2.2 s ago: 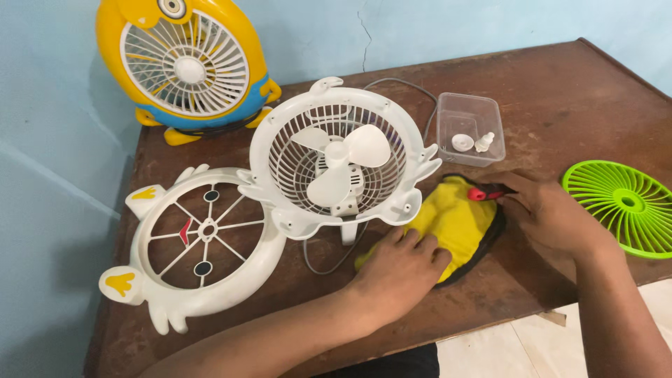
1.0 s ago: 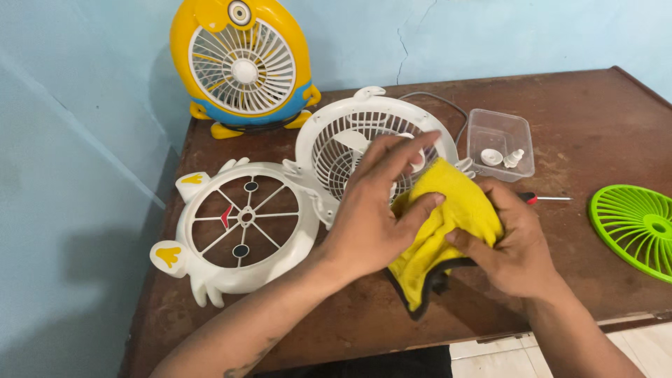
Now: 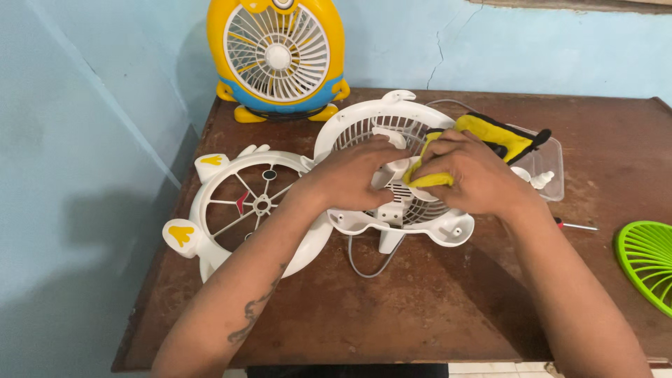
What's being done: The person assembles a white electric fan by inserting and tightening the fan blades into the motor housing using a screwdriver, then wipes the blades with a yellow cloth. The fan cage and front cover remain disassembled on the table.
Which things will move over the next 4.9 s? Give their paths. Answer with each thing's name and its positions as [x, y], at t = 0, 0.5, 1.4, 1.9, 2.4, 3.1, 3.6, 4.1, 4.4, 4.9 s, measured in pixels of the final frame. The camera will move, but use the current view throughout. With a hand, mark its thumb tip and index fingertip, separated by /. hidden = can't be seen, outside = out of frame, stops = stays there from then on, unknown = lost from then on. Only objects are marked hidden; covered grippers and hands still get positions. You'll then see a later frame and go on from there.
yellow cloth with black trim: [478, 147] [479, 150] [470, 147] [472, 146] [465, 160] [471, 142] [485, 147] [493, 149] [482, 151] [481, 149]
left hand: [390, 200]/[408, 152] [390, 200]/[408, 156] [397, 198]/[408, 159] [386, 188]/[412, 160] [386, 183]/[411, 163] [393, 185]/[409, 160] [391, 186]/[409, 166] [391, 186]/[407, 168] [393, 185]/[413, 160] [392, 187]/[411, 160]
right hand: [433, 193]/[418, 181] [423, 193]/[411, 179] [423, 182]/[417, 170] [429, 190]/[422, 176] [452, 195]/[434, 181] [443, 182]/[425, 170] [438, 193]/[420, 182] [436, 194]/[419, 183] [446, 203]/[429, 191] [438, 196]/[421, 187]

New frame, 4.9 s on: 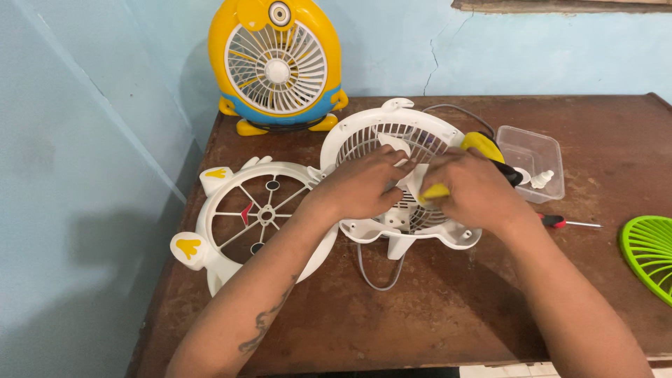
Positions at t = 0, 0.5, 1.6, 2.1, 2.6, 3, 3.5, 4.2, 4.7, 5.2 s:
yellow cloth with black trim: [480, 152] [481, 151] [475, 154] [484, 151] [480, 153] [479, 158] [482, 149] [475, 155] [447, 161] [479, 143]
left hand: [395, 193]/[412, 165] [394, 194]/[413, 169] [399, 199]/[410, 159] [398, 195]/[403, 149] [394, 208]/[410, 157] [394, 215]/[409, 157] [375, 199]/[413, 165] [383, 192]/[412, 164] [409, 192]/[409, 157] [399, 189]/[407, 155]
right hand: [440, 200]/[423, 192] [429, 194]/[419, 182] [450, 201]/[425, 194] [424, 176]/[409, 165] [430, 189]/[421, 178] [425, 201]/[415, 190] [432, 183]/[420, 169] [447, 208]/[430, 195] [440, 167]/[434, 152] [429, 179]/[421, 169]

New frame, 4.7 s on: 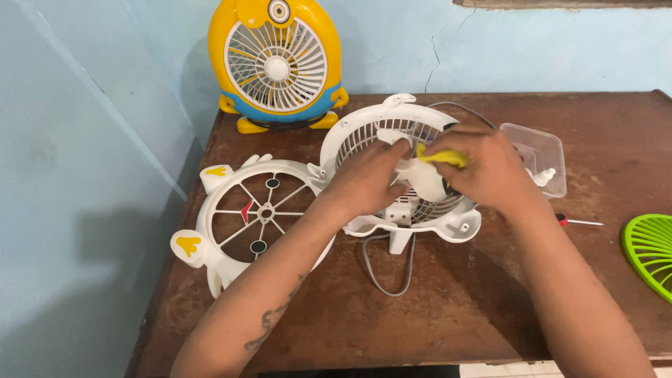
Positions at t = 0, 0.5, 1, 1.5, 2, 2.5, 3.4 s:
yellow cloth with black trim: [446, 158] [478, 139] [477, 140] [481, 143] [478, 145] [475, 147] [466, 136]
left hand: [407, 188]/[408, 153] [398, 185]/[405, 151] [393, 181]/[407, 151] stops
right hand: [439, 163]/[432, 149] [427, 176]/[420, 166] [431, 174]/[419, 166] [430, 179]/[418, 170] [428, 187]/[414, 178] [432, 194]/[417, 187] [433, 170]/[422, 162]

